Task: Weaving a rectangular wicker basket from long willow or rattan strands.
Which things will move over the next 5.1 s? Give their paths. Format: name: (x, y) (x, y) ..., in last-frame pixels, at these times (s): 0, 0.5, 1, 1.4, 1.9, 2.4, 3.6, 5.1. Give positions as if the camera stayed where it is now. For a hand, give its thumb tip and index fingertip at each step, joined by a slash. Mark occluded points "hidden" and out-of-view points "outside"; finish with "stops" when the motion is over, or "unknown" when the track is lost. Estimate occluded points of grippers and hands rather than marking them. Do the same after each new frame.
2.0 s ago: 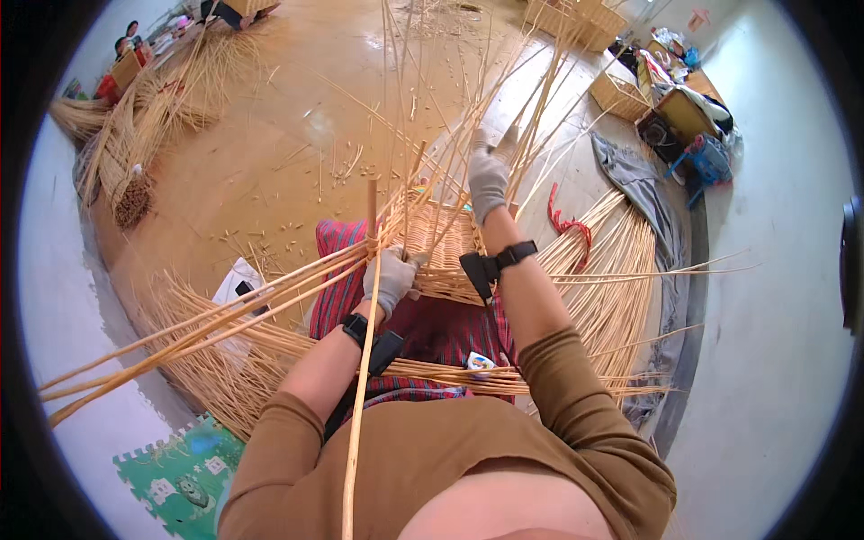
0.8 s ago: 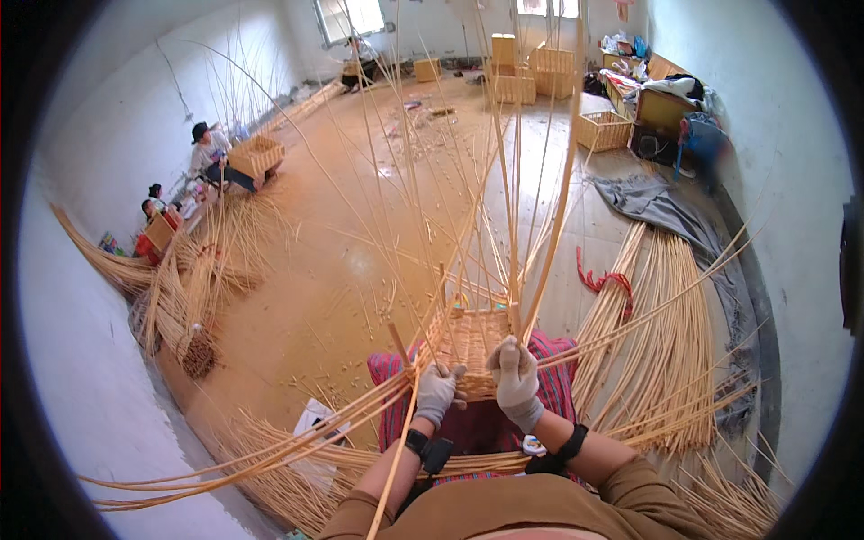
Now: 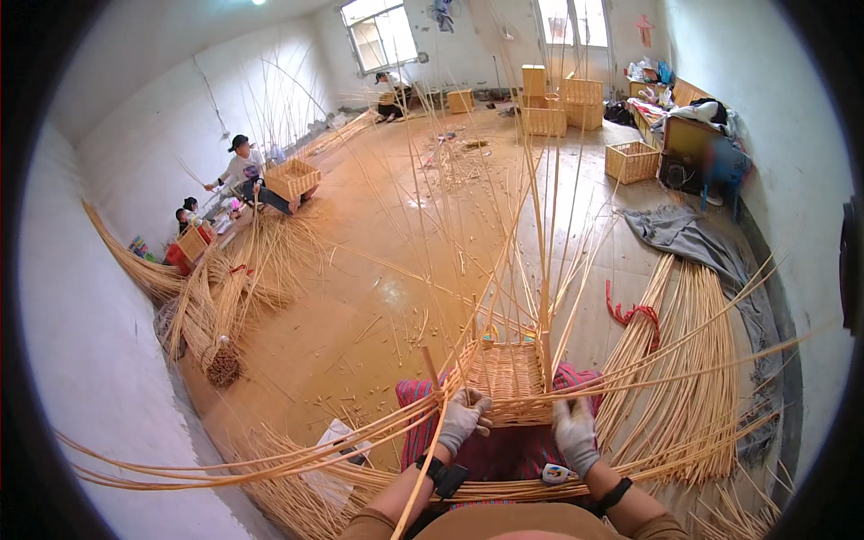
left hand: (489, 398)/(480, 397) (489, 402)/(476, 402) (531, 391)/(528, 397) (535, 395)/(535, 398) (518, 401)/(509, 383) (488, 421)/(496, 371) (446, 420)/(432, 412) (424, 429)/(420, 425)
right hand: (560, 399)/(558, 400) (525, 486)/(538, 482) (608, 377)/(619, 372) (621, 353)/(631, 346) (610, 360)/(613, 345) (521, 403)/(528, 365) (513, 440)/(524, 406) (444, 400)/(452, 394)

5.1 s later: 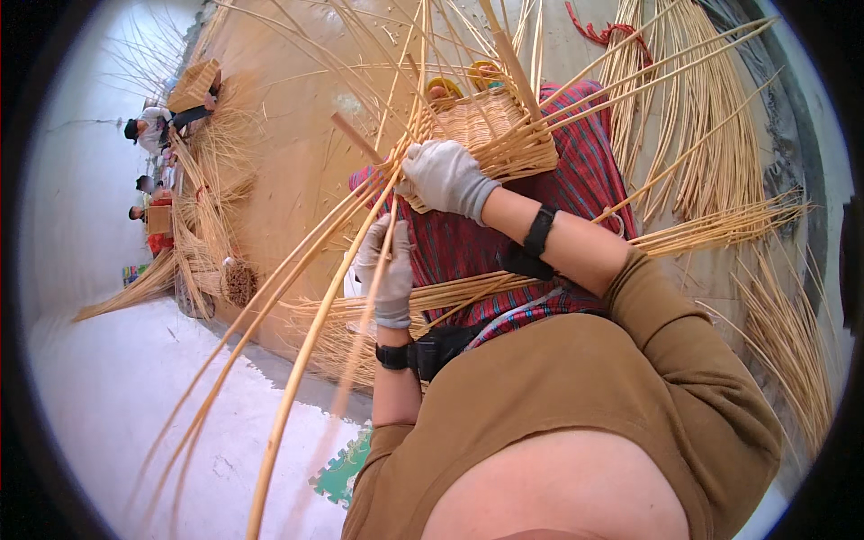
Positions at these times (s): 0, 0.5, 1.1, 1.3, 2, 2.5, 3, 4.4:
unfinished rectangular wicker basket: (479, 142) (481, 148) (457, 146) (458, 142) (468, 140) (467, 141) (461, 139) (457, 148)
left hand: (400, 229)/(394, 225) (399, 197)/(349, 144) (370, 169)/(381, 152) (409, 198)/(386, 188) (419, 185)/(410, 149) (437, 202)/(433, 163) (435, 184)/(426, 161) (445, 166)/(423, 150)
right hand: (409, 182)/(416, 171) (376, 367)/(384, 335) (516, 91)/(486, 115) (504, 110)/(490, 102) (476, 271)/(452, 267) (431, 308)/(418, 302) (491, 134)/(480, 131) (370, 50)/(375, 49)

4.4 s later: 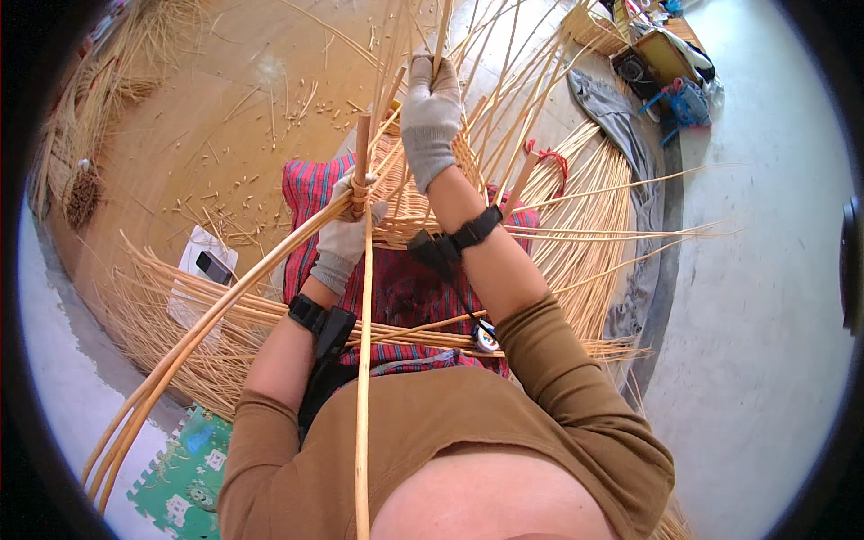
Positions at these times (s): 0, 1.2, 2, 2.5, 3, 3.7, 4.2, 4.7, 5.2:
unfinished rectangular wicker basket: (408, 196) (427, 199) (433, 194) (427, 193) (428, 196) (419, 192) (418, 190) (415, 187) (433, 187)
left hand: (386, 206)/(372, 177) (374, 209)/(348, 178) (440, 208)/(427, 217) (433, 209)/(422, 217) (452, 198)/(420, 202) (346, 239)/(331, 197) (336, 239)/(324, 200) (342, 236)/(336, 197) (399, 222)/(389, 200)
right hand: (422, 59)/(420, 59) (507, 195)/(476, 214) (458, 119)/(470, 71) (560, 179)/(570, 166) (502, 317)/(488, 298) (361, 120)/(415, 122) (340, 107)/(355, 99) (434, 182)/(410, 183) (468, 229)/(461, 222)

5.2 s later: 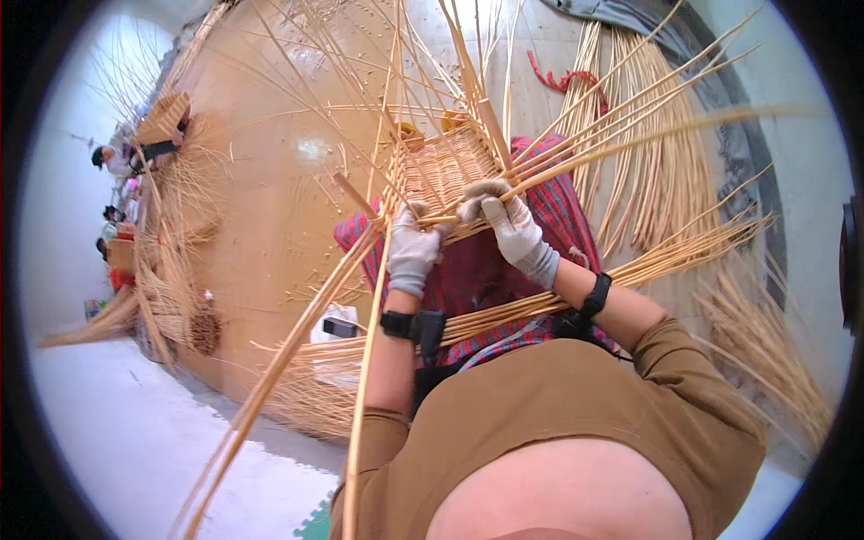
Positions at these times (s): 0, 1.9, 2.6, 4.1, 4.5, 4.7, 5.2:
unfinished rectangular wicker basket: (445, 178) (427, 182) (440, 186) (433, 134) (425, 147) (428, 142) (417, 148)
left hand: (443, 220)/(424, 208) (427, 201)/(396, 187) (483, 178)/(487, 184) (504, 130)/(469, 78) (500, 129)/(469, 85) (499, 122)/(476, 90) (493, 127)/(473, 88)
right hand: (488, 197)/(478, 195) (629, 112)/(604, 110) (501, 33)/(496, 45) (544, 62)/(537, 45) (556, 111)/(559, 108) (559, 82)/(563, 77) (506, 103)/(502, 92)

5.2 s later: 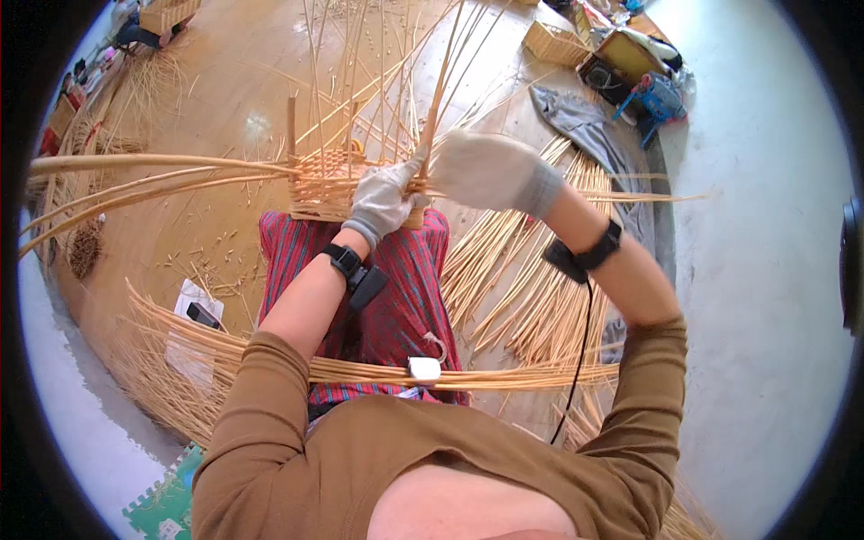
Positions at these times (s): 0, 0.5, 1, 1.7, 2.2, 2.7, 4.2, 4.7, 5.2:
unfinished rectangular wicker basket: (344, 185) (367, 184) (368, 192) (364, 201) (365, 215) (352, 216) (347, 218) (342, 207) (348, 212)
left hand: (422, 196)/(423, 153) (327, 153)/(340, 154) (459, 86)/(439, 68) (329, 241)/(345, 195) (319, 269)/(321, 250) (225, 274)/(227, 265) (245, 193)/(278, 185) (310, 246)/(282, 206) (316, 253)/(297, 216)
right hand: (446, 182)/(447, 170) (391, 150)/(409, 152) (393, 154)/(413, 157) (410, 161)/(413, 156) (412, 193)/(439, 173) (232, 363)/(213, 335) (450, 209)/(411, 227) (422, 225)/(420, 220) (426, 233)/(421, 233)

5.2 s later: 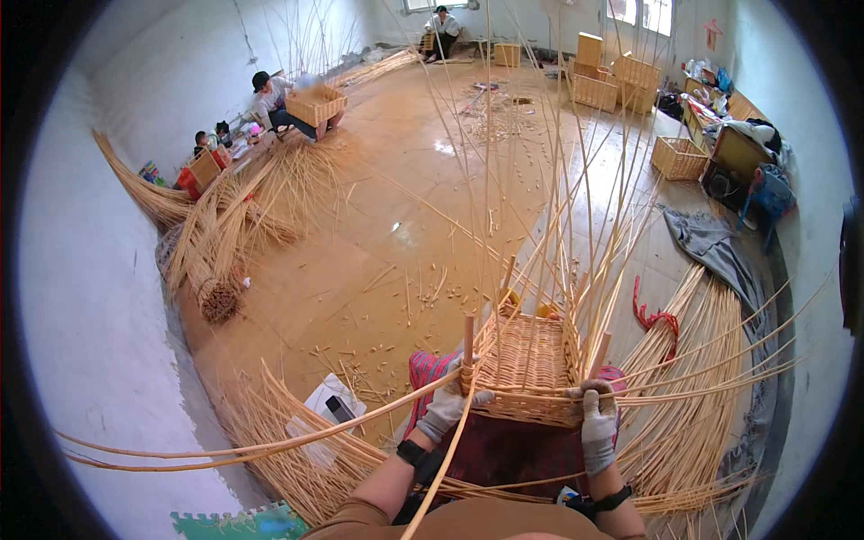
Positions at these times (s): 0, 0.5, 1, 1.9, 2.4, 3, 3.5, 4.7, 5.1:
left hand: (492, 396)/(476, 360) (491, 394)/(478, 362) (490, 396)/(478, 362) (495, 392)/(475, 357) (494, 384)/(474, 354) (493, 380)/(477, 355) (489, 416)/(485, 397) (551, 372)/(528, 369) (482, 415)/(482, 393)
right hand: (591, 390)/(585, 389) (591, 390)/(586, 387) (593, 392)/(587, 391) (581, 385)/(580, 381) (547, 421)/(543, 405) (521, 287)/(524, 258) (605, 389)/(600, 385) (603, 369)/(577, 378) (570, 429)/(561, 432)

